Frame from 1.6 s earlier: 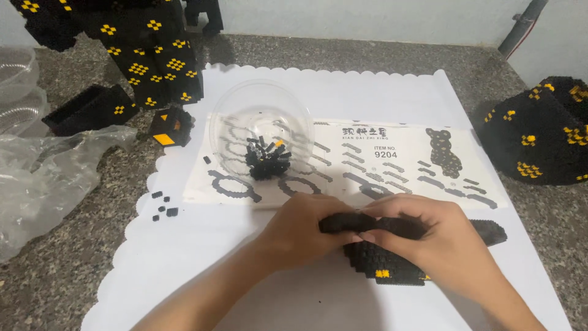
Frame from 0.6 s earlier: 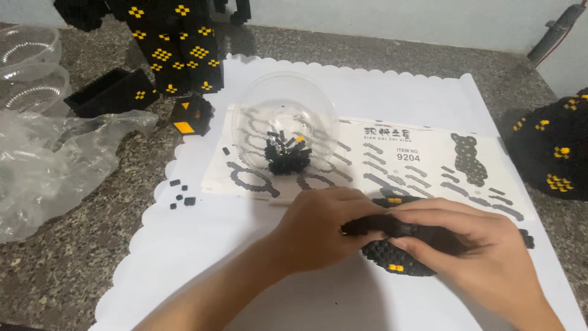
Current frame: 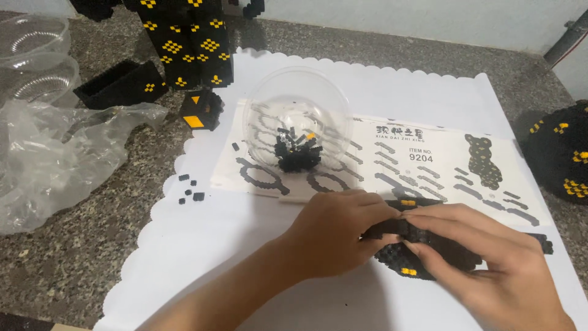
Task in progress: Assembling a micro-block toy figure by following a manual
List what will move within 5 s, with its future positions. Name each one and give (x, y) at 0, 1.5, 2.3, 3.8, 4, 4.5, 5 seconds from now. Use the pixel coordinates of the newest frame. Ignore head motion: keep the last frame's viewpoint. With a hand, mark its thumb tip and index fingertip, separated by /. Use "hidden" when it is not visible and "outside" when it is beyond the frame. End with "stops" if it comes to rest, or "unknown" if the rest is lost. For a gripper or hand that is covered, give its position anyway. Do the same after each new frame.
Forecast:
black and yellow micro-block head section with ears: (439, 241) (445, 253) (453, 253) (459, 259) (456, 258) (466, 260) (459, 257)
small white plastic hammer: (296, 200) (360, 197) (420, 215) (396, 194) (396, 197) (425, 205) (402, 200)
left hand: (393, 237)/(392, 224) (342, 202)/(348, 201) (397, 218)/(415, 214) (387, 214)/(391, 201) (383, 212)/(389, 199) (418, 214)/(411, 220) (381, 208)/(388, 208)
right hand: (412, 250)/(405, 222) (407, 248)/(403, 201) (403, 246)/(409, 198) (404, 249)/(394, 236) (402, 248)/(394, 236) (407, 250)/(386, 229) (404, 249)/(395, 236)

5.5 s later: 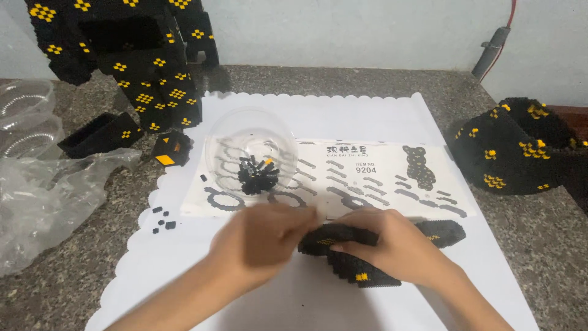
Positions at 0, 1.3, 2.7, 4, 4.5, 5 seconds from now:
black and yellow micro-block head section with ears: (379, 248) (375, 243) (366, 244) stops
small white plastic hammer: (319, 211) (317, 211) (295, 216) stops
clear plastic bowl of micro-blocks: (252, 153) (252, 153) (260, 154) (252, 151) (251, 154) (238, 147)
left hand: (310, 222)/(300, 234) (298, 206)/(311, 212) (249, 186)/(256, 187) (234, 190)/(248, 187) (239, 190)/(258, 185) (247, 175)/(238, 182)
right hand: (332, 248)/(331, 239) (334, 242)/(328, 220) (330, 237)/(324, 222) stops

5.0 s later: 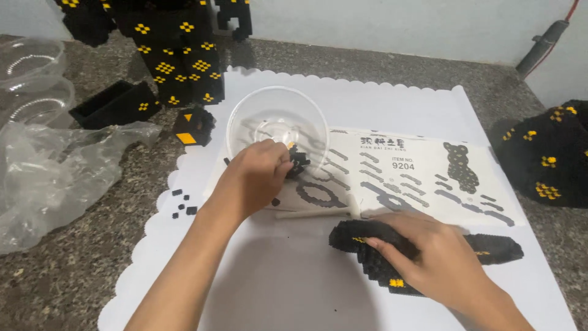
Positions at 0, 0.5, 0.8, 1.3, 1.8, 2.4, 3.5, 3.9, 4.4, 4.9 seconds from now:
small black micro-block piece: hidden (294, 173) (377, 214) (383, 224) (391, 227) (386, 236) (384, 235) (383, 235) hidden hidden
left hand: (281, 164)/(273, 171) (320, 167)/(322, 161) (372, 216)/(371, 207) (385, 224)/(387, 214) (383, 226)/(389, 223) (371, 244)/(375, 226) (370, 244)/(369, 231) (370, 245)/(370, 229) (387, 241)/(404, 243) (387, 240)/(400, 245)
right hand: (374, 241)/(368, 224) (373, 246)/(371, 213) (385, 237)/(382, 212) (390, 231)/(386, 221) (390, 234)/(391, 214) (397, 250)/(391, 215) (395, 246)/(392, 218) (397, 246)/(392, 217) (405, 245)/(409, 204) (408, 246)/(405, 206)

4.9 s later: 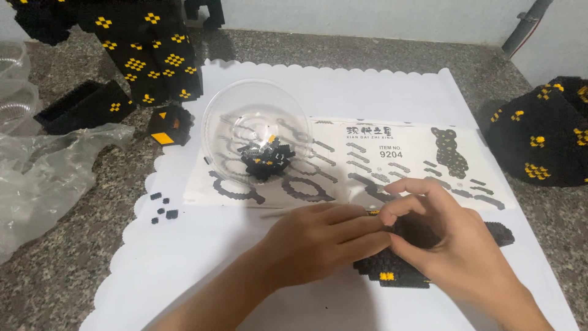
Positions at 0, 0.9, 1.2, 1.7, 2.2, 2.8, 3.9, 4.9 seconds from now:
small white plastic hammer: (272, 214) (272, 214) (331, 205) (370, 192) (386, 213) (327, 146) (369, 207) (366, 204)
left hand: (370, 234)/(383, 239) (354, 226)/(357, 200) (319, 218)/(317, 209) (349, 202)/(357, 193) (355, 221)/(377, 209) (312, 158)/(321, 159) (345, 214)/(377, 186) (347, 209)/(376, 185)
right hand: (394, 237)/(390, 196) (383, 241)/(387, 192) (381, 240)/(381, 193) (379, 241)/(384, 183) (376, 242)/(377, 185) (375, 247)/(374, 187) (351, 246)/(359, 212) (349, 246)/(361, 208)

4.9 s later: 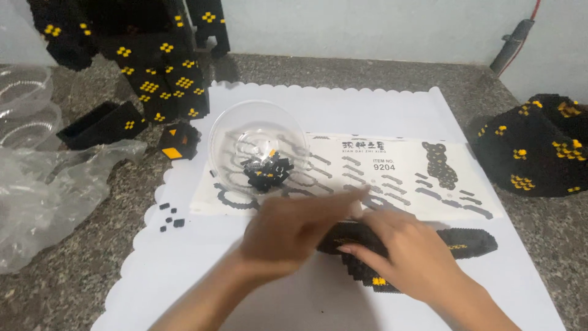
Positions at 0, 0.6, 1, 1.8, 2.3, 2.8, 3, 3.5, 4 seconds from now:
black and yellow micro-block head section with ears: (400, 252) (399, 250) (401, 252) (398, 253) (389, 242) (388, 245) (388, 242) (390, 248) (391, 251)
small white plastic hammer: (353, 210) (332, 201) (336, 203) hidden hidden (297, 204) stops
left hand: (337, 214)/(362, 193) (323, 196)/(340, 173) (313, 208)/(331, 193) (329, 250)/(342, 228) (324, 234)/(336, 216) (285, 157)/(290, 152) (258, 149)/(264, 141) (254, 164)/(275, 158) (275, 170)/(287, 162)
right hand: (344, 252)/(355, 216) (344, 255)/(353, 211) (472, 245)/(429, 199) (441, 250)/(422, 230) (437, 242)/(425, 221) (424, 226)/(412, 206) (341, 245)/(339, 195) (344, 236)/(336, 218) (341, 239)/(334, 221)

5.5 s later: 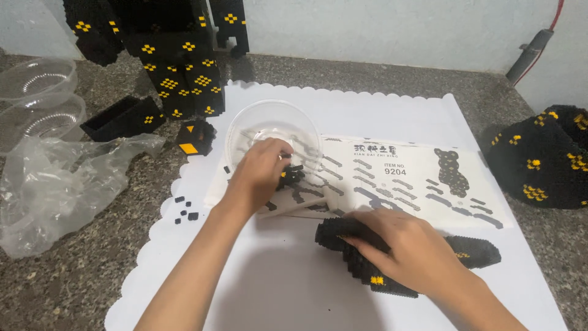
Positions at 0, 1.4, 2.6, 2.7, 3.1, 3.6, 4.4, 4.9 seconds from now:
small black micro-block piece: (283, 155) (372, 207) (368, 206) stops
left hand: (284, 160)/(288, 158) (361, 215)/(368, 213) (359, 213)/(357, 200) stops
right hand: (352, 242)/(346, 221) (382, 214)/(381, 207) (380, 215)/(379, 192) stops

